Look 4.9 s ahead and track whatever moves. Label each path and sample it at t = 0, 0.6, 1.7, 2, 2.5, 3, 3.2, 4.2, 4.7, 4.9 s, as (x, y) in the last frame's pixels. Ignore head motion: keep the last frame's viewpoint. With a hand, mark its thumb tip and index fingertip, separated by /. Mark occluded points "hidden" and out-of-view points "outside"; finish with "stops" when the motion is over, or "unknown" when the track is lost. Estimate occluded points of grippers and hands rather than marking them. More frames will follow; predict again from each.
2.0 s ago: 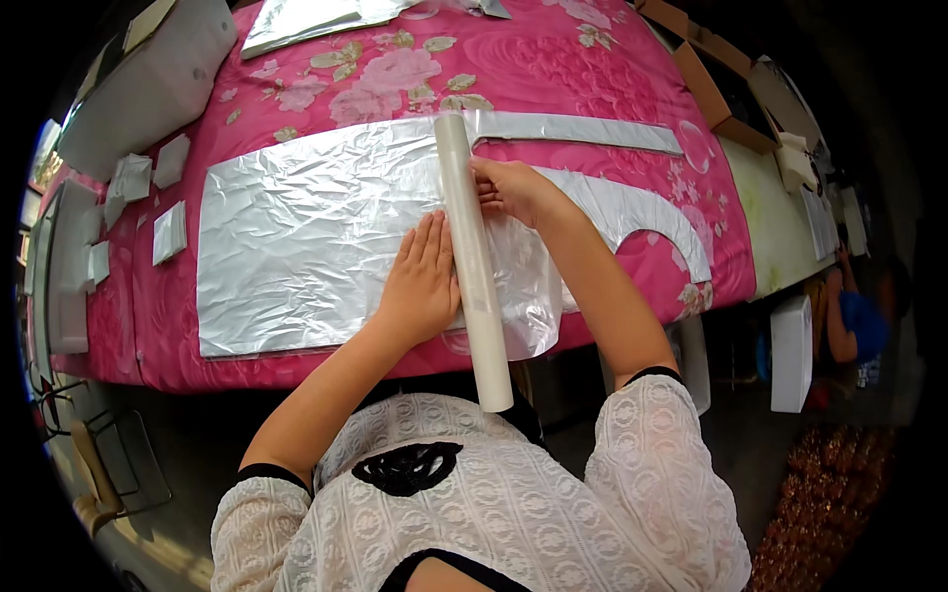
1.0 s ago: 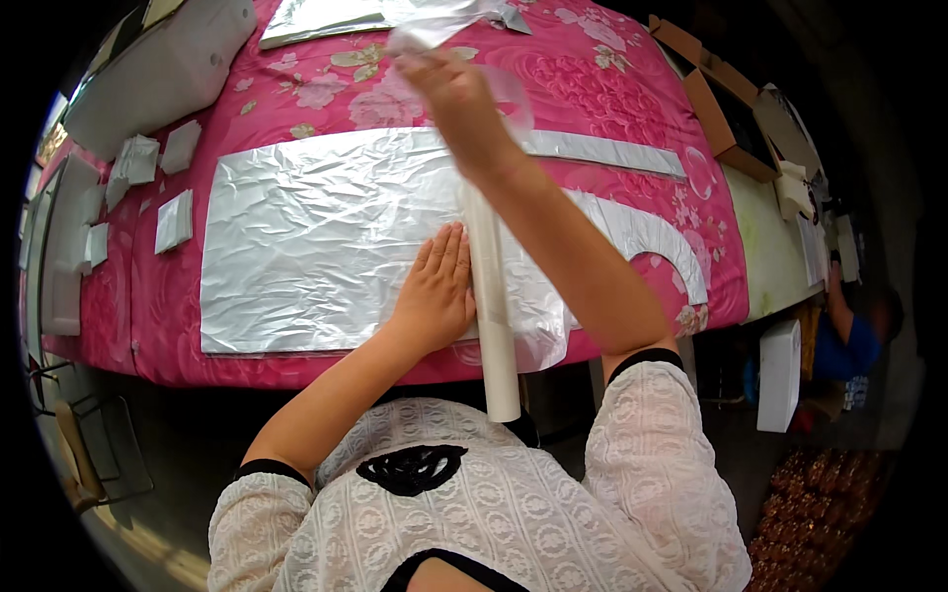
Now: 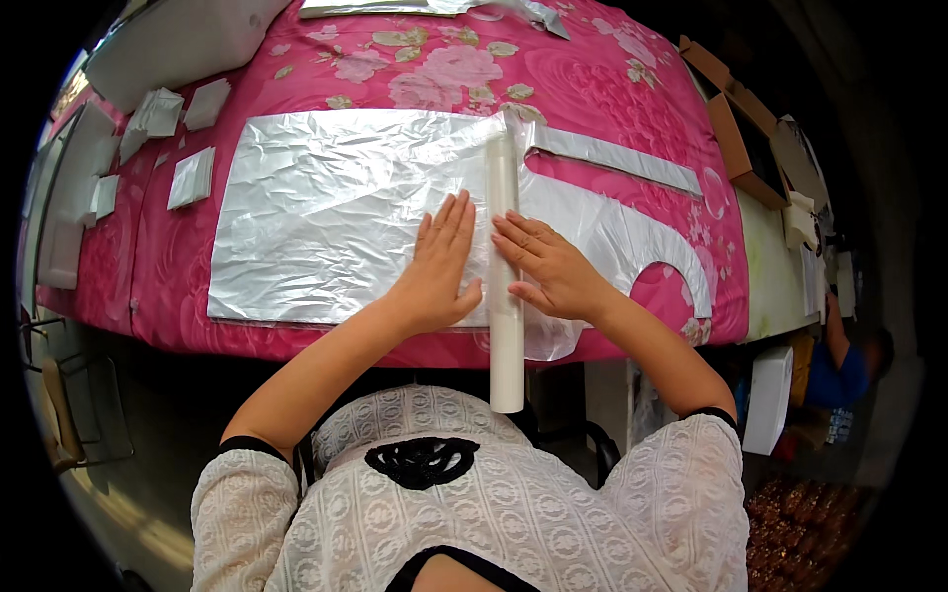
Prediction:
white plastic pipe: (505, 263) (329, 260) (337, 239) (356, 231) (333, 233) (355, 249) (359, 244) (367, 319) (364, 320) (368, 340)
translucent plastic apron: (415, 222) (319, 241) (336, 211) (361, 189) (334, 202) (357, 224) (362, 218) (386, 280) (387, 282) (437, 233)
left hand: (468, 272)/(468, 201) (212, 333)/(211, 304) (343, 378)/(359, 348) (383, 350)/(366, 329) (366, 339)/(346, 316) (356, 372)/(389, 349) (326, 297)/(357, 297) (359, 393)/(347, 378) (353, 395)/(345, 377) (354, 410)/(348, 391)
right hand: (501, 287)/(491, 235) (337, 262)/(318, 231) (312, 175)/(317, 151) (316, 219)/(331, 184) (356, 304)/(361, 281) (359, 336)/(345, 302) (353, 359)/(358, 328) (438, 168)/(440, 165) (424, 195)/(432, 204) (496, 156)/(499, 163)

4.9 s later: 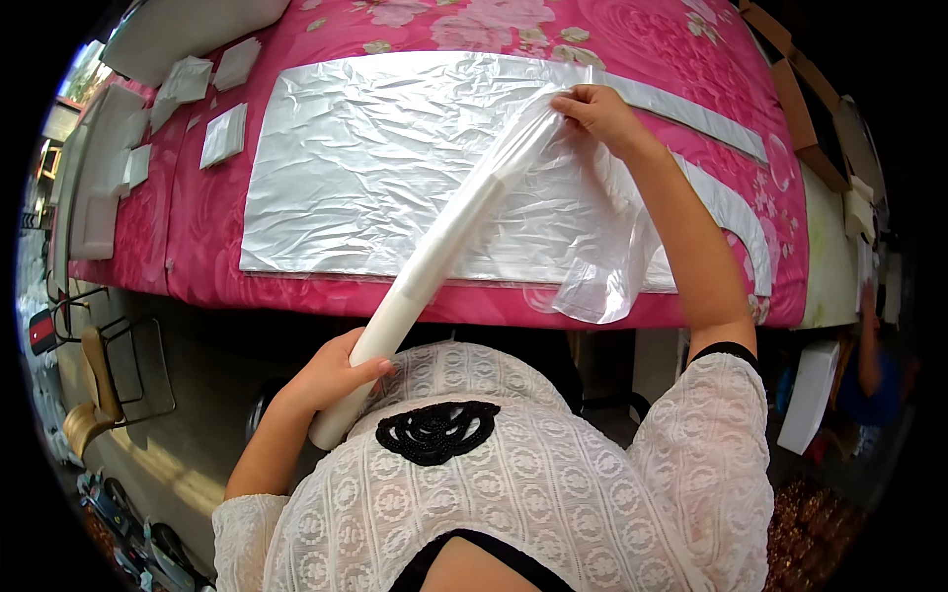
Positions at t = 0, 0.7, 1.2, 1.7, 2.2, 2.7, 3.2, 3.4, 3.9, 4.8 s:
white plastic pipe: (412, 292) (432, 217) (460, 194) (528, 171) (562, 164) (495, 81) stops
translucent plastic apron: (489, 181) (481, 173) (487, 148) (470, 189) (473, 189) (474, 196) (473, 213) (479, 214) (479, 173) (483, 166)
left hand: (390, 366)/(387, 346) (401, 239)/(413, 194) (464, 327)/(474, 243) (482, 332)/(487, 253) (477, 309)/(494, 263) (481, 317)/(503, 274) (451, 326)/(469, 303) (452, 300)/(475, 249) (459, 198)/(448, 169) (464, 209)/(481, 173)
right hand: (552, 101)/(555, 109) (539, 74)/(541, 81) (539, 73)/(540, 68) (563, 202)/(552, 159) (607, 210)/(602, 163) (524, 97)/(503, 67) (497, 273)/(459, 253) (503, 255)/(482, 235) (502, 192)/(510, 208) (510, 201)/(493, 170)

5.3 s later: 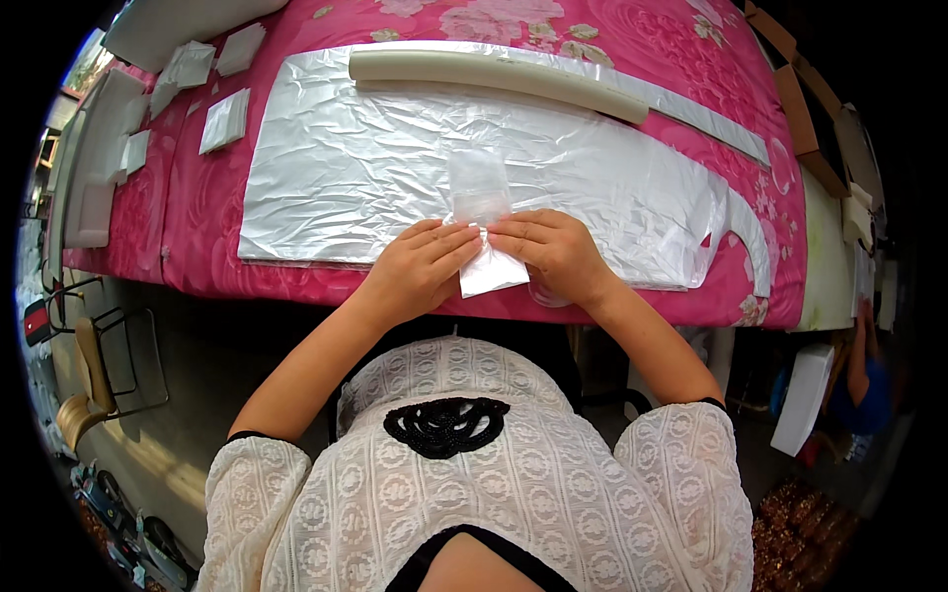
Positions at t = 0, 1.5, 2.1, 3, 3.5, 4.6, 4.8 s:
white plastic pipe: (502, 73) (502, 73) (502, 73) (502, 73) (502, 73) (545, 174) (560, 189)
translucent plastic apron: (484, 222) (448, 202) (223, 164) (220, 119) stops
translucent plastic apron: (526, 175) (526, 175) (526, 175) (539, 183) (542, 184) (557, 183) (576, 191)
left hand: (459, 266)/(478, 241) (426, 311)/(440, 309) (222, 150)/(222, 144) (344, 197)/(352, 151) (335, 195)/(346, 151) (519, 172)/(557, 175) (543, 209)/(580, 196)
right hand: (513, 250)/(495, 235) (409, 217)/(413, 162) (390, 286)/(380, 263) (644, 220)/(669, 185) (616, 225)/(629, 185) (752, 247)/(758, 252) (712, 240)/(720, 241)

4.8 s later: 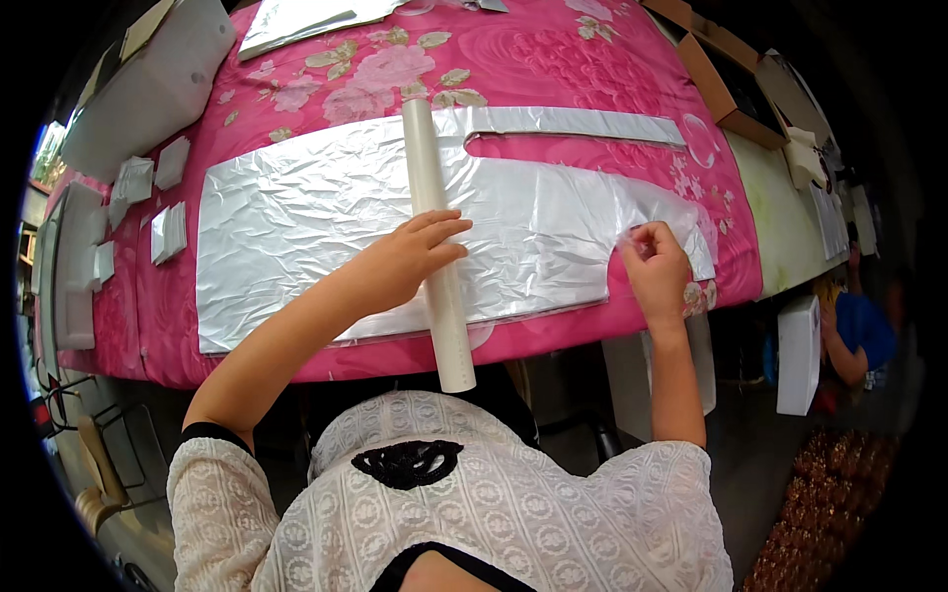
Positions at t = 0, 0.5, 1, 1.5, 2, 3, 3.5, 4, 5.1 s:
white plastic pipe: (438, 244) (442, 246) (467, 260) stops
translucent plastic apron: (474, 237) (387, 249) (393, 251) (373, 238) (374, 228) (347, 268) (366, 223) (365, 230) (366, 232)
left hand: (436, 265)/(466, 244) (275, 279)/(278, 279) (351, 234)/(364, 199) (447, 266)/(438, 210) (439, 269)/(434, 210) (447, 271)/(442, 218) (445, 269)/(438, 210) stops
right hand: (626, 243)/(635, 241) (466, 364)/(498, 347) (478, 386)/(491, 386) (478, 286)/(498, 308) (491, 108)/(476, 118) (282, 260)/(257, 252) (481, 125)/(501, 85) (684, 144)/(708, 146) (719, 171)/(739, 182)

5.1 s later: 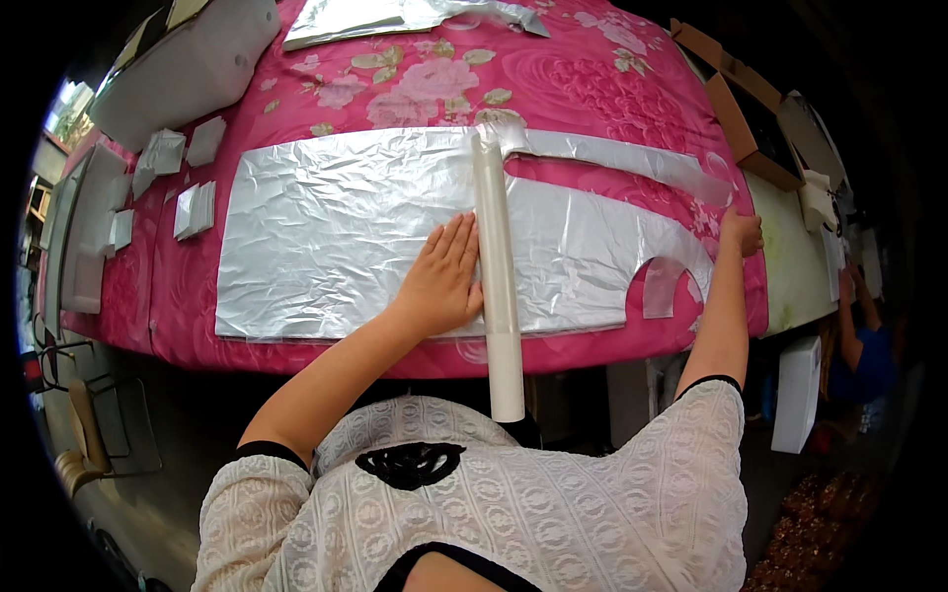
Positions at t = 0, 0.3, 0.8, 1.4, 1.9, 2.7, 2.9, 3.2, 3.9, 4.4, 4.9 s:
white plastic pipe: (498, 271) (492, 274) (276, 282) (223, 263) (295, 252) (358, 322) (358, 322) (360, 342) (416, 259) (419, 270) (463, 269)
translucent plastic apron: (393, 237) (384, 238) (281, 238) (225, 233) (299, 221) (374, 286) (373, 286) (423, 240) (436, 229) (429, 237) (427, 243)
left hand: (474, 280)/(472, 223) (452, 281)/(451, 215) (218, 347)/(214, 318) (263, 387)/(273, 353) (322, 370)/(345, 341) (333, 400)/(362, 405) (332, 401)/(361, 404) (322, 432)/(351, 426) (386, 325)/(398, 276) (433, 385)/(441, 316) (436, 368)/(449, 327)
right hand: (734, 208)/(752, 220) (511, 315)/(503, 259) (269, 340)/(252, 308) (209, 263)/(238, 213) (273, 258)/(281, 242) (431, 160)/(434, 161) (416, 192)/(420, 198) (486, 141)/(488, 148) (464, 139)/(467, 143) (451, 286)/(438, 248) (512, 275)/(492, 239)

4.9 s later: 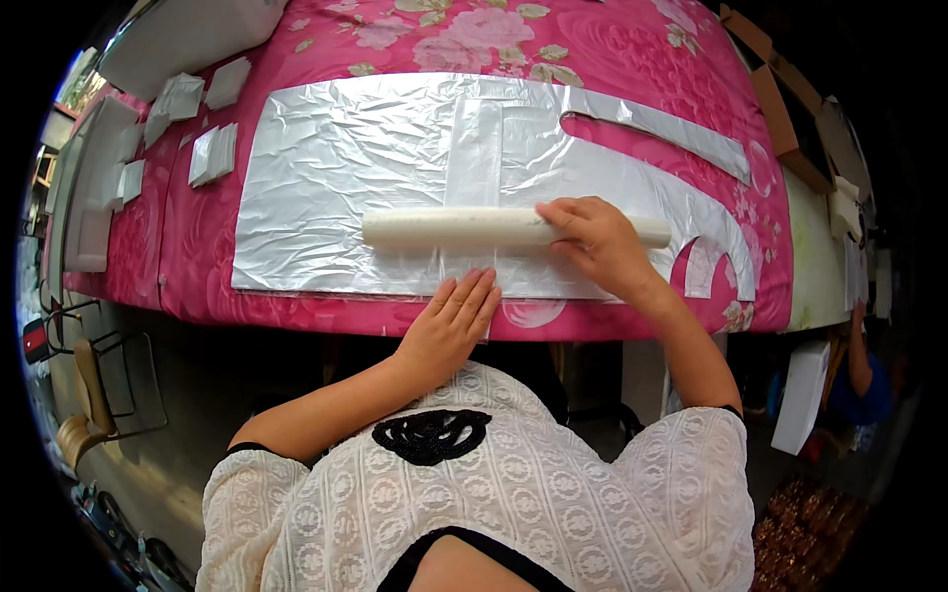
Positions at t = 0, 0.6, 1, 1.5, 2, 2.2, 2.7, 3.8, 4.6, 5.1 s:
white plastic pipe: (517, 226) (484, 105) stops
translucent plastic apron: (474, 195) (468, 230) (469, 238) (475, 191) (473, 191) (474, 193) (476, 186) (474, 197) (382, 272) (215, 210)
left hand: (473, 329)/(491, 287) (441, 335)/(463, 318) (441, 309)/(469, 257) (467, 234)/(457, 174) (476, 267)/(460, 199) (467, 256)/(462, 196) (449, 228)/(465, 196) (487, 232)/(458, 160) (370, 333)/(390, 340) (207, 195)/(207, 177)
right hand: (563, 238)/(548, 198) (507, 196)/(475, 169) (496, 270)/(480, 249) (490, 201)/(496, 219) (487, 228)/(505, 194) (492, 221)/(485, 173) (512, 206)/(481, 184) (477, 202)/(492, 219) (349, 292)/(350, 240) (319, 289)/(313, 267)

